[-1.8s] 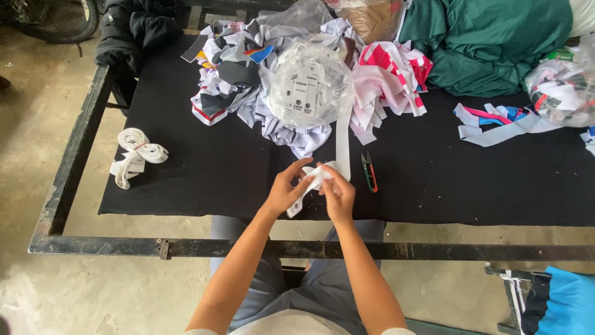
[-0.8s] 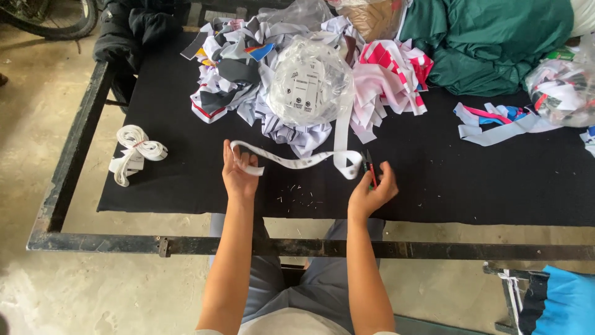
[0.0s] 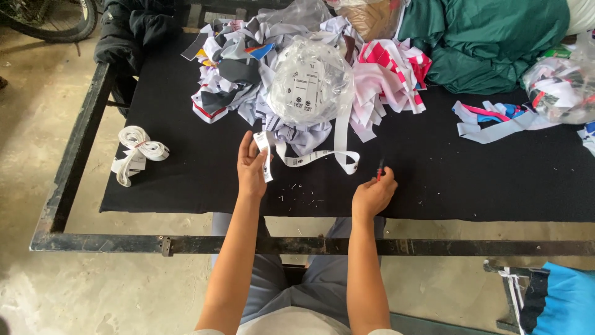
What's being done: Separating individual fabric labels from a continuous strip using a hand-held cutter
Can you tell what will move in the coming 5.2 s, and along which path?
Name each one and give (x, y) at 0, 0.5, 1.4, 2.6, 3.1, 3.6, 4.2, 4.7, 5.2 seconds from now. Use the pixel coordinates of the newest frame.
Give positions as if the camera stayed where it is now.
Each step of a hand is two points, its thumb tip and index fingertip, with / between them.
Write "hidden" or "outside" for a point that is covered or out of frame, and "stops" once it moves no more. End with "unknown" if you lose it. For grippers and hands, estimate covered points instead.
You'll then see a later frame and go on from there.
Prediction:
white printed label strip: (311, 157) (330, 157) (325, 155) stops
red and green thread snips: (379, 172) (329, 177) (322, 180) (320, 183) (320, 181) (321, 181) (324, 175) (324, 177) (320, 182)
left hand: (266, 152)/(248, 133) (304, 174)/(290, 140) (307, 176)/(304, 157) (306, 172)/(307, 159) (302, 174)/(301, 157) (301, 172)/(298, 156) (296, 167)/(291, 150) (306, 177)/(306, 161) (306, 180)/(288, 144)
right hand: (375, 181)/(386, 170) (320, 179)/(322, 170) (308, 184)/(314, 186) (308, 186)/(312, 188) (309, 184)/(311, 181) (309, 186)/(310, 181) (310, 178)/(310, 171) (309, 180)/(311, 175) (307, 186)/(306, 175)

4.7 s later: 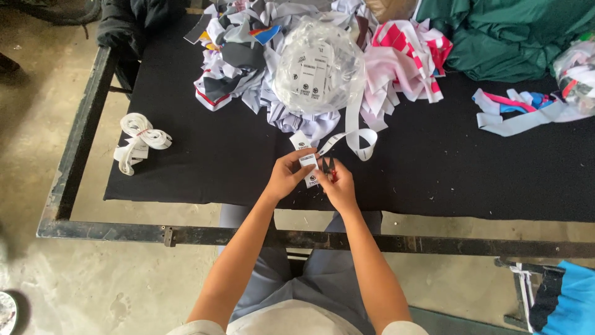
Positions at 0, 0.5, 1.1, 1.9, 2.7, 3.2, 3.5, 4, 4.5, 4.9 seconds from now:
red and green thread snips: (330, 170) (325, 176) (355, 168) (327, 173) (339, 154) (330, 160) (331, 165) stops
left hand: (311, 169)/(311, 152) (311, 172)/(293, 133) (318, 189)/(323, 152) (305, 166)/(307, 146) (303, 157)/(297, 138) (305, 165)/(303, 148) (311, 170)/(311, 152) (316, 173)/(318, 157) stops
right hand: (314, 173)/(317, 167) (312, 179)/(311, 167) (349, 159)/(356, 145) (310, 174)/(314, 171) (332, 149)/(327, 146) (327, 154)/(334, 170) (324, 158)/(331, 173) (320, 161)/(327, 175) stops

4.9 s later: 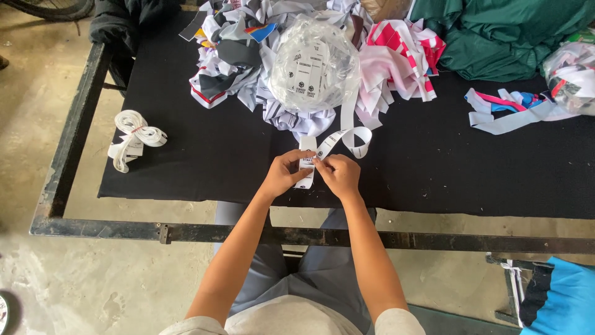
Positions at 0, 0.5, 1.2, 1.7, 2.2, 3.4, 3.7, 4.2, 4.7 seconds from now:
left hand: (312, 171)/(315, 154) (311, 172)/(315, 155) (313, 172)/(316, 154) (313, 173)/(317, 154) (311, 170)/(306, 147) (308, 160)/(310, 158) stops
right hand: (313, 159)/(323, 171) (313, 159)/(324, 171) (310, 160)/(320, 169) (310, 161)/(319, 170) (317, 160)/(314, 158) (320, 156)/(321, 158) stops

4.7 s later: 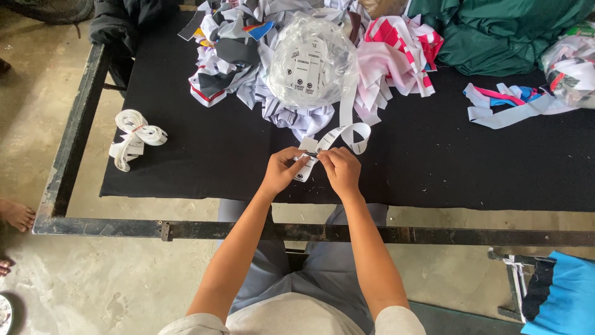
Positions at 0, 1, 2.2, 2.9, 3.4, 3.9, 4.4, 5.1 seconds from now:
red and green thread snips: (317, 155) (316, 156) (330, 157) (331, 66) (309, 58) (321, 56) (388, 133) (399, 142)
single white fabric label: hidden hidden (307, 166) (316, 67) (306, 78) (303, 75) stops
left hand: (309, 159)/(311, 157) (308, 158)/(312, 159) (313, 159)/(312, 155) (309, 155)/(310, 156) (312, 153)/(312, 154) (310, 153)/(311, 153) (301, 150)/(305, 148) (298, 151)/(301, 149)
right hand: (317, 154)/(319, 157) (316, 155)/(318, 155) (317, 155)/(319, 156) (320, 64)/(324, 64) (313, 67)/(314, 69) (317, 59)/(321, 54) (376, 131)/(395, 118) (308, 84)/(302, 78)

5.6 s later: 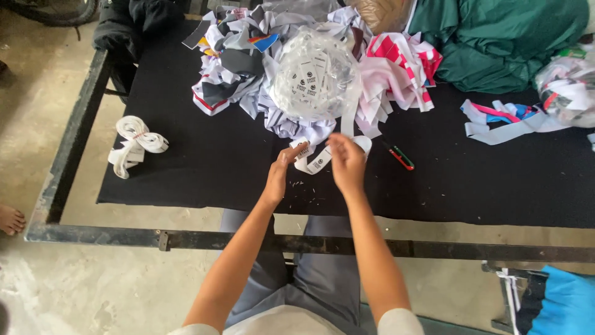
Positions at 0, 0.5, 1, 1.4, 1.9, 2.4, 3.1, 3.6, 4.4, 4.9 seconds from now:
white printed label strip: (323, 159) (332, 151) (325, 146) stops
red and green thread snips: (400, 156) (400, 156) (400, 156) (395, 152) (394, 149) (335, 155) (321, 160) stops
left hand: (284, 155)/(305, 144) (301, 165)/(303, 144) (321, 178)/(323, 164) (300, 159)/(299, 160) (296, 156)/(295, 155) (304, 160)/(306, 155) (305, 163)/(305, 161) stops
right hand: (331, 143)/(329, 137) (317, 155)/(316, 152) (325, 173)/(322, 170) (395, 155)/(401, 147) (396, 157)/(398, 154) (336, 158)/(334, 153) (325, 162)/(320, 162) stops

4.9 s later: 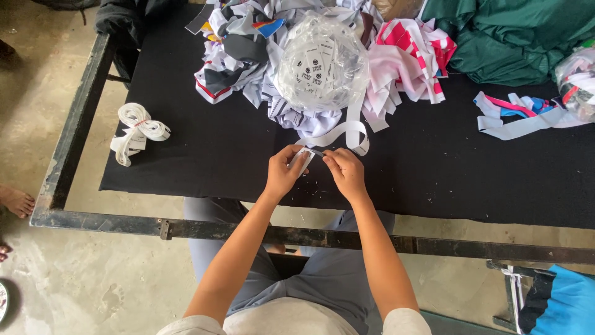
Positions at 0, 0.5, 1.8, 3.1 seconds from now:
red and green thread snips: (322, 154) (320, 153) (319, 155) (321, 171)
right hand: (324, 156)/(322, 155) (323, 156)/(321, 154) (320, 157)/(318, 155) (303, 173)/(312, 173)

